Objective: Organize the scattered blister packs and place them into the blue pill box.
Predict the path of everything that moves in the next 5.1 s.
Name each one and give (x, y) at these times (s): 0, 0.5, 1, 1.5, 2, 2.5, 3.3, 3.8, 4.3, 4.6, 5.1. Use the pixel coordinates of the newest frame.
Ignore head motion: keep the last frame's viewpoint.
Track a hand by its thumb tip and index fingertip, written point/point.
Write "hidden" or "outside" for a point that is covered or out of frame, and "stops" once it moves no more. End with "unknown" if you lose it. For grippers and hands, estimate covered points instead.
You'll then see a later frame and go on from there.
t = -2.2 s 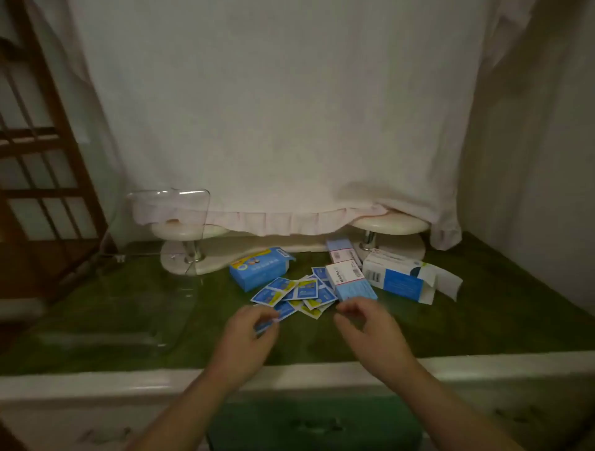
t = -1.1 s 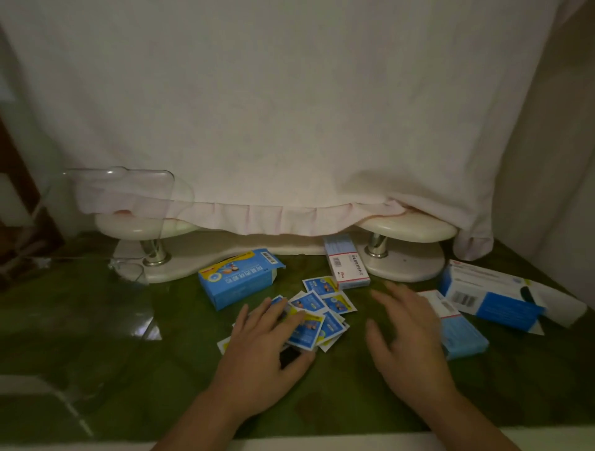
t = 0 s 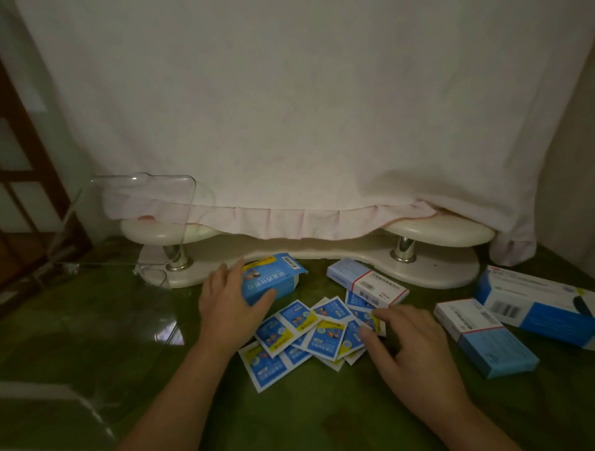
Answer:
blue and yellow pill box: (268, 278) (261, 279) (255, 320) (267, 325) (271, 343) (257, 316) (245, 308) (256, 316) (253, 316) (257, 319) (240, 331)
blue and yellow twin blister pack: (327, 337) (335, 331) (367, 310) (346, 391) (368, 401) (342, 413) (346, 276) (316, 297) hidden hidden hidden
left hand: (271, 289)/(241, 260) (263, 317)/(236, 265) (260, 362)/(231, 292) (263, 361)/(240, 295) (275, 372)/(254, 299) (261, 362)/(243, 294) (251, 350)/(229, 290) (253, 365)/(237, 292) (249, 357)/(233, 291) (256, 360)/(240, 294) (262, 362)/(238, 291)
right hand: (364, 329)/(368, 307) (318, 345)/(337, 308) (387, 311)/(386, 302) (324, 304)/(330, 342) (304, 318)/(281, 266) (279, 349)/(273, 271) (369, 253)/(364, 250) (320, 281)/(322, 265) (309, 290)/(305, 273) (300, 277)/(300, 254) (245, 321)/(232, 295)

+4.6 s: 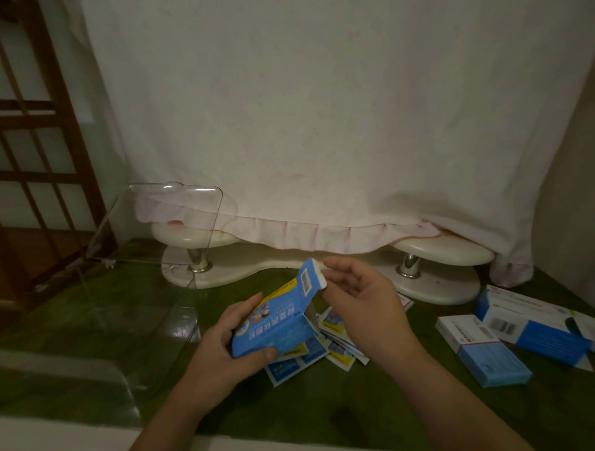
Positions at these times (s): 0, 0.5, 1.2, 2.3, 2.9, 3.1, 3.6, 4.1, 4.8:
blue and yellow pill box: (277, 317) (263, 326) (250, 316) (267, 336) (272, 341) (272, 340) (271, 342) (266, 337) (268, 337)
blue and yellow twin blister pack: (336, 325) (341, 324) (346, 324) (332, 332) (317, 329) (307, 332) hidden hidden hidden
left hand: (274, 354)/(262, 295) (280, 356)/(262, 291) (259, 342)/(248, 285) (273, 361)/(272, 300) (275, 368)/(280, 309) (274, 368)/(278, 309) (273, 367)/(278, 309) (270, 362)/(270, 306) (271, 362)/(272, 306)
right hand: (319, 281)/(320, 261) (270, 316)/(258, 293) (345, 304)/(352, 292) (333, 326)/(341, 320) (314, 324)/(319, 321) (312, 333)/(310, 326) (301, 340)/(291, 329) (364, 314)/(378, 308) (349, 335)/(355, 310)

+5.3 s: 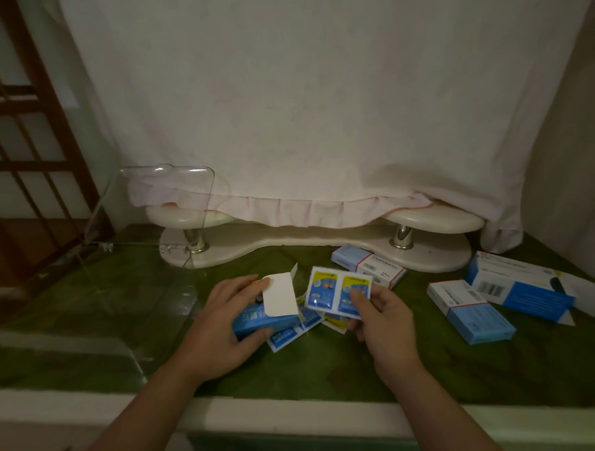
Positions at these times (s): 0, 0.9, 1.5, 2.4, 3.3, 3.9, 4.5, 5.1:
blue and yellow twin blister pack: (338, 293) (304, 300) hidden hidden hidden hidden hidden hidden
blue and yellow twin blister pack: (361, 285) (361, 285) (361, 285) (358, 287) (373, 277) (319, 293) (312, 298) (303, 299)
right hand: (355, 290)/(353, 290) (310, 300)/(304, 304) (298, 305)/(298, 313) (358, 296)/(364, 278) (378, 285)/(378, 274) (338, 298)/(347, 281) (322, 297)/(329, 287) (310, 299)/(307, 296)

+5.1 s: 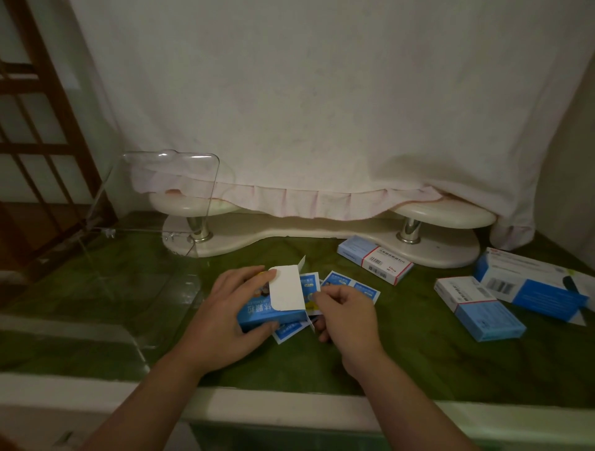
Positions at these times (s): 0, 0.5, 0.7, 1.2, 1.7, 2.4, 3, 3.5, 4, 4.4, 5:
blue and yellow pill box: (272, 301) (272, 302) (272, 301) (272, 303) (272, 302) (271, 301) (271, 295) (298, 281) (335, 297) (334, 303) (340, 307)
left hand: (273, 324)/(273, 270) (274, 324)/(274, 270) (274, 324)/(274, 270) (274, 325)/(274, 271) (273, 325)/(275, 271) (272, 322)/(273, 269) (275, 321)/(269, 262) (301, 303)/(297, 258) (303, 284)/(309, 261) (312, 284)/(318, 258) (320, 275)/(308, 250)
right hand: (316, 292)/(313, 288) (312, 289)/(310, 291) (308, 289)/(305, 296) (302, 293)/(301, 299) (302, 295)/(302, 303) (312, 290)/(314, 299) (345, 296)/(346, 300) (367, 257)/(346, 252) (347, 272)/(352, 253) (344, 288)/(351, 251) (367, 268)/(375, 240)

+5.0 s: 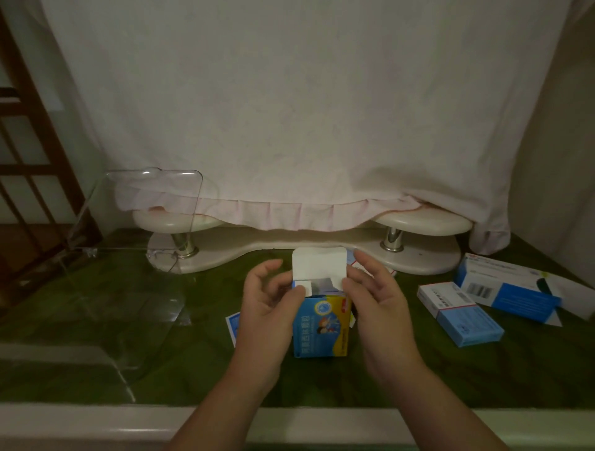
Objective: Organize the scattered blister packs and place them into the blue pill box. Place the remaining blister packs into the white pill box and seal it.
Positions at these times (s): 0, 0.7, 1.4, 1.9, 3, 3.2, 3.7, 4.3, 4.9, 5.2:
blue and yellow pill box: (321, 318) (324, 321) (321, 322) (321, 324) (301, 297) (248, 271) (248, 273) (236, 272) stops
large white and blue pill box: (508, 287) (508, 287) (508, 287) (508, 287) (508, 287) (508, 287) (508, 287) (518, 284) (555, 287) (551, 324)
left hand: (300, 287)/(288, 263) (303, 296)/(303, 272) (298, 295)/(308, 285) (296, 301)/(310, 291) (282, 299)/(278, 279) (236, 272)/(234, 258) (260, 272)/(245, 261) (494, 289)/(492, 264) (528, 287)/(532, 225) (497, 330)/(507, 276)
right hand: (346, 279)/(353, 251) (345, 293)/(339, 273) (346, 301)/(334, 287) (344, 308)/(334, 292) (362, 293)/(358, 283) (406, 297)/(401, 289) (522, 274)/(518, 266) (520, 298)/(533, 257) (559, 272)/(558, 241) (504, 317)/(512, 274)

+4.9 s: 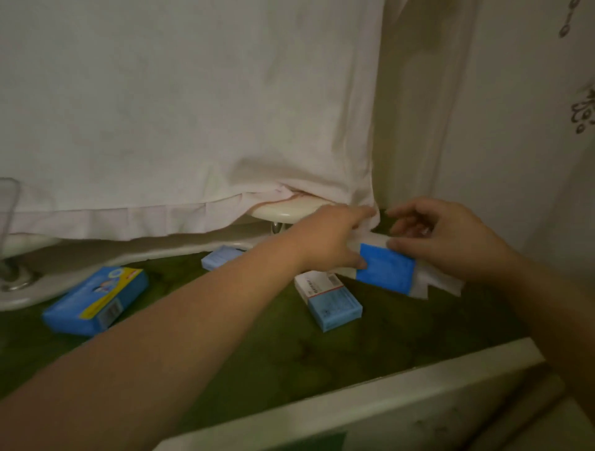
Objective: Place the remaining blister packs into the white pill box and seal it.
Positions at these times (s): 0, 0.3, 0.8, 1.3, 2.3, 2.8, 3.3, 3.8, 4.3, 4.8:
large white and blue pill box: (381, 261) (385, 296) (334, 292) (31, 296) outside (50, 316) (35, 321) (57, 317) (67, 298) (35, 326)
blue and yellow twin blister pack: (104, 352) (104, 352) (104, 352) (104, 352) (184, 329) (197, 328) (205, 327) (200, 324) (44, 379) (119, 341)
blue and yellow twin blister pack: (135, 355) (135, 355) (135, 355) (135, 355) (202, 347) (216, 350) (225, 351) hidden hidden hidden
blue and yellow twin blister pack: (169, 329) (169, 329) (169, 329) (169, 329) (140, 340) (29, 356) stops
left hand: (369, 264)/(373, 204) (347, 310)/(356, 255) (342, 327)/(346, 234) (84, 321)/(46, 269) (55, 371)/outside (99, 361)/(39, 300) (92, 366)/(23, 304) (103, 357)/(38, 293) (88, 355)/(58, 298) (102, 362)/(44, 304)
right hand: (388, 246)/(384, 217) (352, 296)/(366, 252) (325, 333)/(319, 260) (220, 279)/(229, 247) (152, 360)/(166, 323) (164, 337)/(222, 305) (188, 332)/(215, 313) (181, 310)/(184, 300) (1, 346)/outside (90, 305)/(74, 312)

